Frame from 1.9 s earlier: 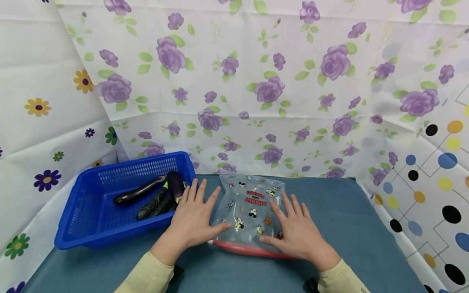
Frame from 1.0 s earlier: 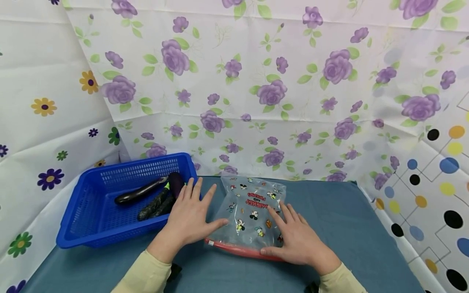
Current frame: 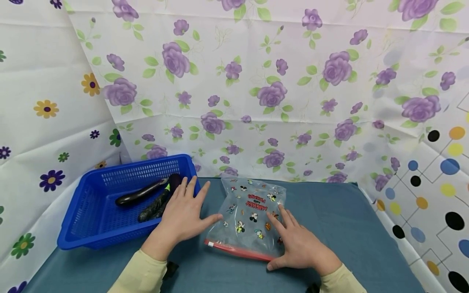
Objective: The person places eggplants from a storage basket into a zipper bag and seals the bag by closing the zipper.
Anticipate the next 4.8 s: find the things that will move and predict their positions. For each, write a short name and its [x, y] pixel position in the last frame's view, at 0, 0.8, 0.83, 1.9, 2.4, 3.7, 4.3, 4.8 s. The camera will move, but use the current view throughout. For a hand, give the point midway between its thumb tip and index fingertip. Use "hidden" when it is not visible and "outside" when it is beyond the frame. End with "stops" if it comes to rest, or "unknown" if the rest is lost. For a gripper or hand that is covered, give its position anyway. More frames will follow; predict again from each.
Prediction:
left hand: [213, 196] [210, 194] [210, 194] [204, 191] [195, 186] [179, 186] [177, 189] [178, 192]

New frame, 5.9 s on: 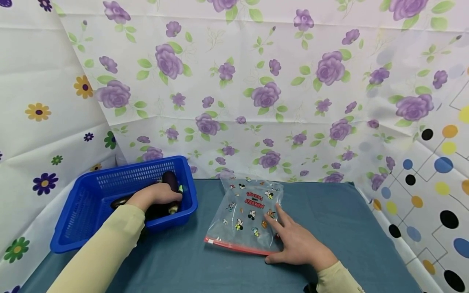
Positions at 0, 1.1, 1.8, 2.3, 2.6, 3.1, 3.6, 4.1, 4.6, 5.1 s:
thick purple eggplant: [171, 186] hidden [156, 186] [156, 185] [157, 183] [165, 181] [169, 181] stops

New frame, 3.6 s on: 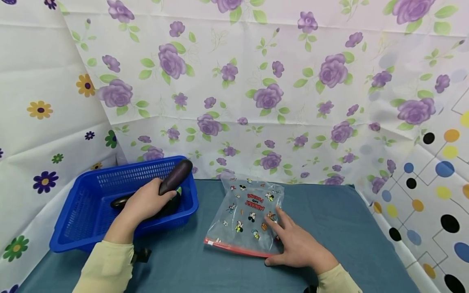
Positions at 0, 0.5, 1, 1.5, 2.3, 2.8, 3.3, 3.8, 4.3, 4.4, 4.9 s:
thick purple eggplant: [171, 181] [172, 181] [173, 179] [175, 180] [177, 182] [178, 182] [182, 183] [189, 188] [203, 195] [206, 198] [218, 206]
left hand: [170, 191] [172, 190] [173, 190] [174, 191] [175, 191] [176, 191] [180, 191] [188, 196] [200, 204] [203, 206] [213, 216]
right hand: [260, 234] [259, 234] [261, 233] [263, 234] [268, 231] [272, 232] [275, 231] stops

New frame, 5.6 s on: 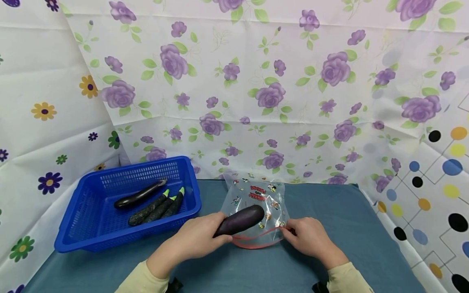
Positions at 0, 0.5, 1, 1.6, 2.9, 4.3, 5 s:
thick purple eggplant: [235, 223] [243, 236] [247, 243] [248, 250] [239, 244] [233, 232] [234, 231]
left hand: [229, 230] [235, 242] [239, 249] [241, 252] [232, 250] [225, 248] [224, 244]

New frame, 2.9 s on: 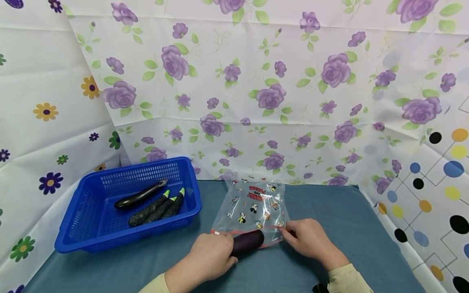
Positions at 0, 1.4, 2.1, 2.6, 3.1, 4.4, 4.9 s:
thick purple eggplant: [239, 245] [234, 233] [234, 232] [238, 234] [243, 234] [248, 227] [251, 223]
left hand: [232, 251] [225, 249] [224, 245] [228, 247] [232, 253] [237, 252] [238, 250]

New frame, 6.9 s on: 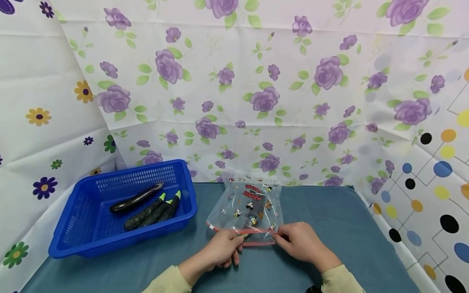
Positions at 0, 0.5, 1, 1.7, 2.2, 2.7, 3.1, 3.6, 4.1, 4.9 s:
left hand: [241, 243] [240, 241] [240, 240] [242, 247] [237, 232] [218, 208] [199, 194] [188, 184] [170, 173] [158, 169]

